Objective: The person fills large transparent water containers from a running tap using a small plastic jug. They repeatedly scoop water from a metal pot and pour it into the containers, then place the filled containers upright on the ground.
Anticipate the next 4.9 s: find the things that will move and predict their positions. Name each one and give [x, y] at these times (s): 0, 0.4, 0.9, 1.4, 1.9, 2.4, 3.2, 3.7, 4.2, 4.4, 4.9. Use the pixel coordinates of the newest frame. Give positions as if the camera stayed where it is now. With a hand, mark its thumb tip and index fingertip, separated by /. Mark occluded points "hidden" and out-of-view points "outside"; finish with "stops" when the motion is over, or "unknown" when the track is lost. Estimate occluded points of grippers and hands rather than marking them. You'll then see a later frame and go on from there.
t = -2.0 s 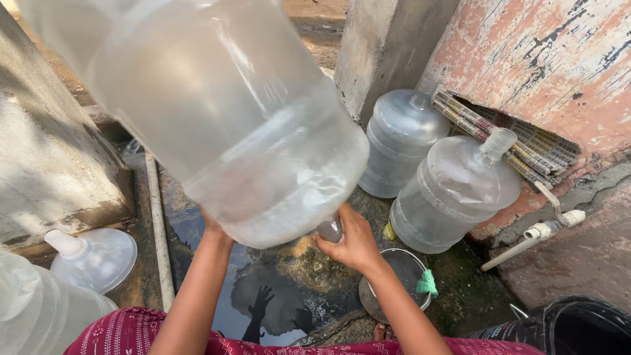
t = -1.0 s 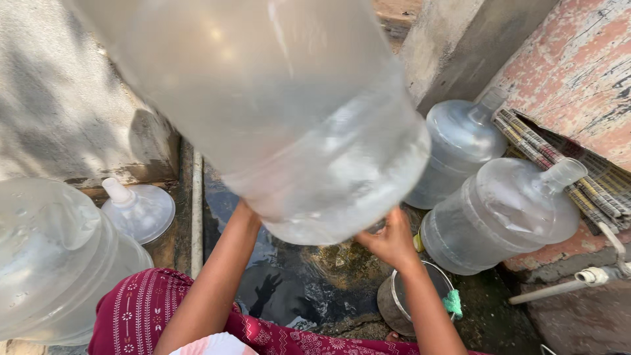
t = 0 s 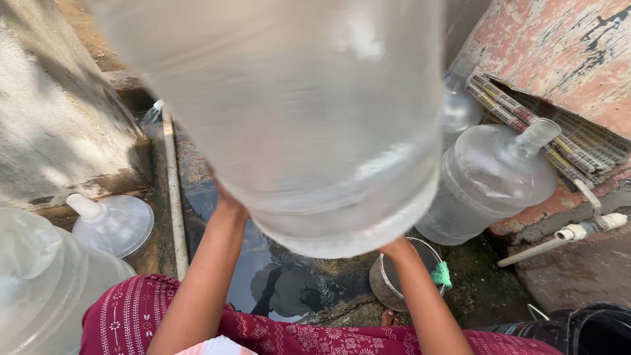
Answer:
large transparent water container: [301, 113] [311, 91] [459, 107] [225, 111] [493, 102] [221, 102] [427, 102] [269, 83] [340, 103] [338, 15] [383, 21]
left hand: [228, 138]/[253, 117] [229, 149]/[267, 115] [251, 132]/[274, 110] [214, 142]/[248, 121] [270, 148]/[291, 115] [213, 141]/[249, 119] [248, 147]/[274, 122] [166, 159]/[205, 127] [207, 145]/[233, 123] [272, 163]/[302, 158] [284, 184]/[312, 182]
right hand: [349, 222]/[356, 201] [358, 204]/[370, 187] [352, 219]/[356, 202] [334, 219]/[356, 186] [362, 207]/[376, 187] [338, 214]/[358, 185] [348, 217]/[355, 196] [310, 204]/[316, 188] [305, 168]/[311, 152] [345, 122]/[360, 92] [314, 158]/[323, 143]

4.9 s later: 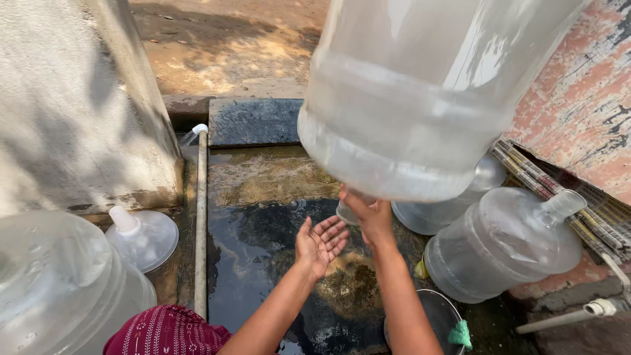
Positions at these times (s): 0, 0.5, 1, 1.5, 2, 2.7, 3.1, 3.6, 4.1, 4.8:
large transparent water container: [424, 89] [361, 127] [245, 120] [492, 152] [384, 150] [503, 187] [309, 142] [465, 138] [413, 142] [474, 162]
left hand: [309, 221]/[336, 223] [308, 234]/[331, 246] [236, 166]/[264, 154] [317, 181]/[328, 152] [277, 171]/[304, 163] [316, 186]/[346, 170] [267, 170]/[301, 161] [297, 175]/[331, 163] [281, 166]/[308, 159] [312, 192]/[338, 176]
right hand: [345, 201]/[354, 188] [327, 239]/[336, 227] [369, 242]/[381, 209] [347, 254]/[359, 233] [368, 265]/[380, 243] [372, 256]/[383, 241] [363, 259]/[378, 239] [369, 244]/[384, 228] [361, 261]/[366, 241] [358, 253]/[363, 239]

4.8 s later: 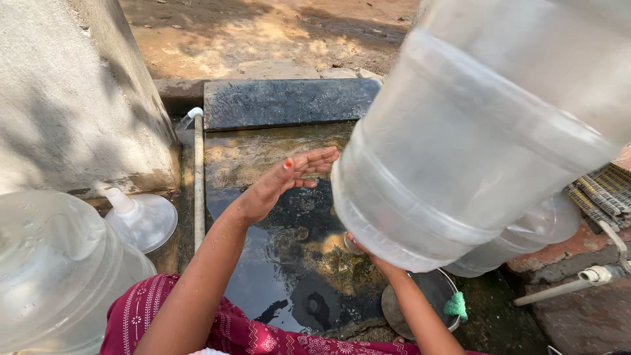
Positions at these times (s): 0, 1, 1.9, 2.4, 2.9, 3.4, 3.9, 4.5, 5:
large transparent water container: [483, 128] [396, 123] [388, 118] [369, 118] [402, 113] [384, 126] [320, 93] [403, 108] [288, 88]
left hand: [290, 160]/[325, 144] [287, 137]/[312, 126] [273, 132]/[313, 126] [272, 142]/[301, 131] [277, 146]/[318, 136] [270, 144]/[306, 133] [266, 147]/[306, 132] [279, 136]/[307, 128] [258, 129]/[302, 121]
right hand: [354, 233]/[360, 218] [368, 236]/[382, 216] [364, 235]/[379, 215] [361, 244]/[368, 226] [376, 227]/[394, 207] [367, 238]/[380, 218] [378, 216]/[399, 196] [363, 236]/[370, 219] [362, 224]/[381, 197]

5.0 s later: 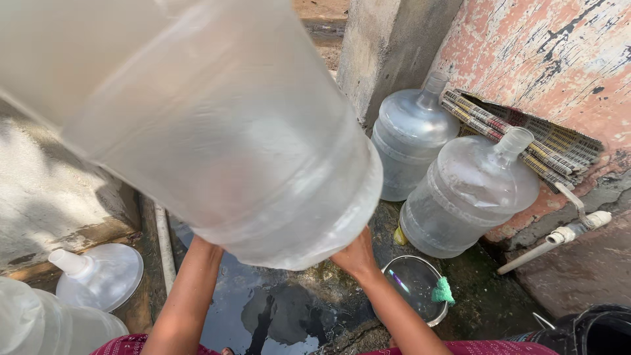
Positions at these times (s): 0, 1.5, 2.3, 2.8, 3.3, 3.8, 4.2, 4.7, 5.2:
large transparent water container: [212, 123] hidden [280, 120] [443, 120] [193, 138] [442, 130] [260, 134] [335, 124] [355, 127]
left hand: [186, 171]/[235, 152] [219, 183]/[256, 161] [202, 182]/[235, 162] [226, 179]/[254, 163] [162, 183]/[213, 158] [242, 185]/[266, 160] [186, 181]/[226, 164] [205, 188]/[248, 169] [199, 179]/[243, 159]

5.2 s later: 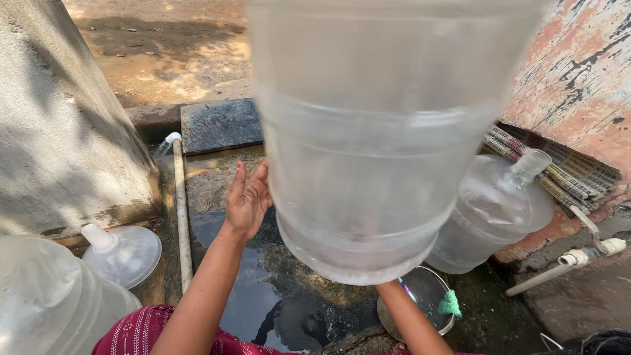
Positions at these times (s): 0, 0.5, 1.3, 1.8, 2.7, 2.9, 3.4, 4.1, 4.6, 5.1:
large transparent water container: [380, 133] [279, 126] [248, 127] [375, 113] [242, 136] [288, 136] [465, 137] [276, 122] [454, 137] [220, 145]
left hand: [240, 163]/[277, 152] [230, 171]/[268, 154] [227, 169]/[263, 154] [248, 168]/[278, 155] [216, 170]/[255, 157] [230, 173]/[265, 160] [275, 176]/[297, 166] [227, 169]/[268, 152] [251, 168]/[276, 147] [203, 173]/[239, 153]
right hand: [340, 248]/[351, 228] [337, 238]/[348, 219] [336, 251]/[346, 228] [341, 233]/[344, 224] [328, 251]/[337, 232] [327, 248]/[338, 228] [337, 250]/[345, 230] [344, 235]/[358, 214] [359, 239]/[361, 225] [345, 246]/[354, 219]

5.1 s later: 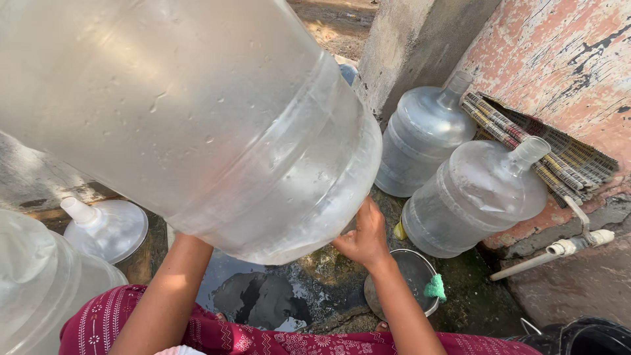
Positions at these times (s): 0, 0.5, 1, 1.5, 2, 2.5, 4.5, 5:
large transparent water container: [202, 118] [452, 133] [262, 120] [361, 93] [350, 96] [240, 174] hidden hidden
left hand: [184, 148]/[224, 128] [239, 164]/[276, 127] [205, 144]/[245, 130] [228, 146]/[256, 121] [281, 169]/[313, 172] [198, 209]/[279, 235] unknown
right hand: [333, 230]/[343, 202] [335, 227]/[346, 208] [325, 247]/[330, 224] [323, 223]/[334, 202] [380, 209]/[403, 166] [257, 138]/[268, 116] [486, 308]/[508, 276] outside

